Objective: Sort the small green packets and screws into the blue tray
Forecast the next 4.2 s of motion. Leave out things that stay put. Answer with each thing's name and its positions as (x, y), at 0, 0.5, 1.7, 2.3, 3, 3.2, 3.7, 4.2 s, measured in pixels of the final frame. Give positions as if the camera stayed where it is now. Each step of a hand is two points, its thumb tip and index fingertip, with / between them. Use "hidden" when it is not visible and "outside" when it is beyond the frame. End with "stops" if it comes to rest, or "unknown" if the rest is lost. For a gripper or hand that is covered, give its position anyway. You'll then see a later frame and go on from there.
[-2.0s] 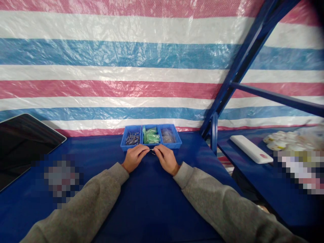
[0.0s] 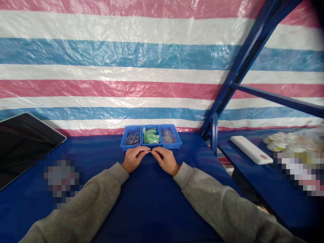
small metal screw: (150, 152) (150, 150) (151, 152) (150, 150) (150, 150) (151, 149) (151, 150) (131, 137)
left hand: (147, 152)/(149, 151) (146, 153)/(146, 157) (149, 155)/(149, 150) (147, 151)/(148, 152) (147, 151)/(149, 151) (148, 152)/(149, 151) (147, 151)/(150, 150) (132, 139)/(132, 135)

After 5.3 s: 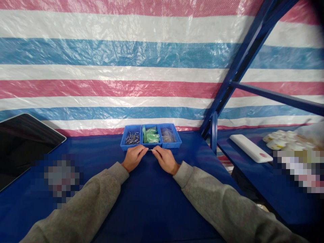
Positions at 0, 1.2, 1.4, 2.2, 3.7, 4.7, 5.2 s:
small metal screw: (150, 150) (150, 150) (150, 150) (138, 138) hidden hidden hidden
left hand: (147, 150)/(146, 154) (147, 152)/(150, 151) (148, 153)/(149, 154) (137, 140)/(137, 139) (155, 144)/(154, 129) (155, 144)/(156, 131) (156, 141)/(157, 131)
right hand: (154, 152)/(152, 155) (154, 152)/(151, 150) (154, 152)/(151, 151) (155, 152)/(151, 149) (166, 142)/(162, 136) (166, 142)/(161, 134) (164, 139)/(161, 135)

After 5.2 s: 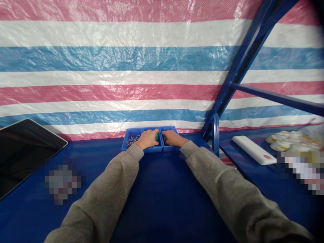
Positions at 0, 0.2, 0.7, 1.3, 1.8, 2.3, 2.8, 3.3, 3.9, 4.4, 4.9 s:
large bunch of green packets: (156, 138) (156, 137) (154, 130) (143, 150) (145, 161) (149, 167) (150, 171) stops
large bunch of clear packets: (166, 139) (166, 138) (167, 132) (171, 137) (161, 162) (161, 167) (161, 169) (160, 169) (163, 170) stops
left hand: (157, 144)/(158, 133) (158, 142)/(158, 132) (156, 132)/(157, 123) (147, 147)/(140, 138) (148, 158)/(143, 149) (146, 163)/(147, 152) (149, 168)/(150, 155) (154, 177)/(151, 157) (151, 171)/(152, 157) (154, 143)/(158, 134) (153, 135)/(157, 134)
right hand: (166, 141)/(163, 137) (166, 140)/(163, 136) (168, 133)/(165, 129) (168, 133)/(169, 127) (161, 160)/(157, 151) (157, 176)/(159, 154) (158, 172)/(162, 151) (164, 170)/(161, 155) (167, 164)/(164, 152) (169, 140)/(167, 135) (169, 137)/(167, 135)

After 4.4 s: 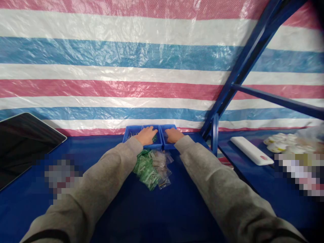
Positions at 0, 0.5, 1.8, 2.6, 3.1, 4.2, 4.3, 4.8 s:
large bunch of green packets: (147, 169) (147, 169) (146, 172) (148, 167) (147, 168) (134, 165) stops
large bunch of clear packets: (162, 167) (162, 167) (160, 165) (160, 163) (159, 165) (169, 175) stops
small bunch of green packets: (153, 138) (150, 135) (152, 178) (152, 172) (151, 173) (160, 185) stops
small bunch of clear packets: (168, 137) (168, 136) (160, 172) hidden hidden hidden hidden hidden
blue plastic tray: (132, 134) (132, 134) (132, 134) (132, 134) (132, 134) (162, 141) (162, 142) (159, 142)
pile of metal screws: (132, 136) (132, 136) (132, 136) (132, 136) (132, 136) (163, 149) (162, 149) (161, 156)
left hand: (154, 140)/(158, 132) (153, 133)/(157, 131) (146, 188)/(150, 161) (148, 172)/(147, 154) (146, 169)/(146, 153) (169, 165)/(151, 140) (168, 165)/(150, 140) (166, 161)/(154, 141)
right hand: (169, 138)/(167, 134) (169, 135)/(167, 133) (158, 194)/(155, 160) (155, 175)/(157, 153) (157, 173)/(157, 153) (166, 145)/(174, 129) (164, 147)/(173, 130) (160, 152)/(167, 131)

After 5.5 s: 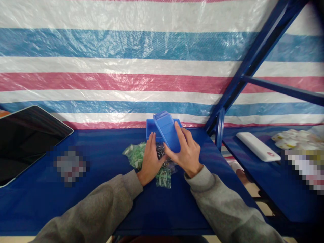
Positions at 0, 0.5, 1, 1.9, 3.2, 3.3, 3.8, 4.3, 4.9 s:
large bunch of green packets: (137, 156) (137, 156) (137, 156) (147, 161) (146, 163) (146, 163) stops
large bunch of clear packets: (170, 166) (170, 166) (170, 166) (168, 158) stops
small bunch of green packets: (163, 177) (163, 177) (163, 177) (164, 179) (169, 182) (169, 183) (169, 182) (170, 181) (165, 177)
blue plastic tray: (168, 132) (164, 131) (134, 130) (137, 131) stops
left hand: (169, 154)/(155, 134) (162, 151)/(164, 147) (133, 139)/(133, 139) (147, 156)/(147, 145) (155, 175)/(161, 159) (157, 179)/(164, 163) (155, 172)/(161, 158) (152, 171)/(152, 149) (157, 181)/(164, 164)
right hand: (167, 144)/(175, 124) (177, 134)/(177, 124) (177, 139)/(178, 131) (163, 166)/(164, 147) (165, 171)/(163, 151) (166, 170)/(163, 152) (165, 178)/(160, 158) (167, 178)/(169, 151) (166, 171)/(167, 150)

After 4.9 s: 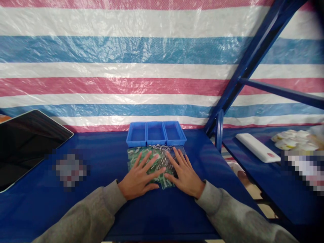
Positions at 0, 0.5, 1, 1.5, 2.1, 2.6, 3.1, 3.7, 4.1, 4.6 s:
large bunch of green packets: (148, 166) (149, 167) (148, 167) (150, 167) (151, 167) (152, 168) (152, 167) (152, 165) (154, 162) (154, 163)
small bunch of green packets: (165, 181) (163, 180) (165, 180) (163, 180) (164, 182) (165, 185) (165, 183) (160, 175) (158, 171) (159, 171)
left hand: (157, 184)/(164, 167) (146, 169)/(150, 156) (146, 171)/(145, 151) (152, 174)/(150, 153) (151, 174)/(151, 153) (151, 173)/(150, 152) (152, 177)/(154, 156) (151, 174)/(153, 155) (152, 170)/(154, 154) (152, 171)/(153, 153)
right hand: (166, 174)/(167, 153) (166, 181)/(160, 161) (168, 174)/(169, 151) (163, 174)/(164, 151) (163, 172)/(163, 151) (160, 166)/(158, 149) (164, 179)/(161, 155) (162, 176)/(161, 153) (162, 170)/(162, 151) (163, 170)/(163, 151)

